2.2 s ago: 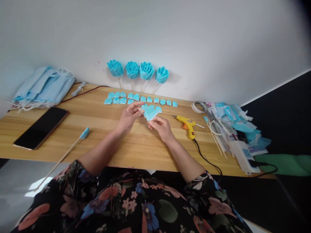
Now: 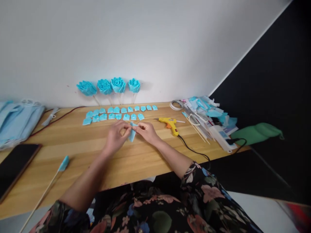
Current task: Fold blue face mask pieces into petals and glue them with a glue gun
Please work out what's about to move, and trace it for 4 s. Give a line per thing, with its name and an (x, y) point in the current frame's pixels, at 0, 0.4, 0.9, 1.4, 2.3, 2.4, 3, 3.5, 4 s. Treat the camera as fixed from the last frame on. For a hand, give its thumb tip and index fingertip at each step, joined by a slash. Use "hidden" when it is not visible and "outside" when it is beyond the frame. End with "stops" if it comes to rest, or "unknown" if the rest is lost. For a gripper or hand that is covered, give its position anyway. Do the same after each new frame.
blue and white face mask piece: (132, 134) (140, 124) (130, 123) (132, 129) (133, 126) (135, 128) (133, 131) stops
left hand: (131, 127)/(132, 130) (134, 128)/(135, 120) (126, 121)/(129, 121) (128, 122)/(129, 126) (130, 124)/(131, 126) (132, 126)/(132, 129) (130, 124)/(130, 124) (127, 124)/(126, 128) (126, 123)/(125, 127)
right hand: (133, 126)/(137, 133) (143, 115)/(143, 124) (150, 111)/(141, 119) (135, 123)/(137, 124) (136, 122)/(136, 119) (135, 124)/(134, 117) (134, 126)/(136, 128) (132, 128)/(136, 130) (132, 129)/(136, 130)

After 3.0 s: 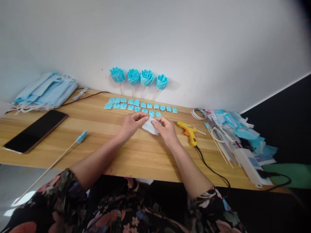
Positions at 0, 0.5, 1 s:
left hand: (149, 117)/(149, 118) (146, 117)/(143, 121) (144, 116)/(142, 120)

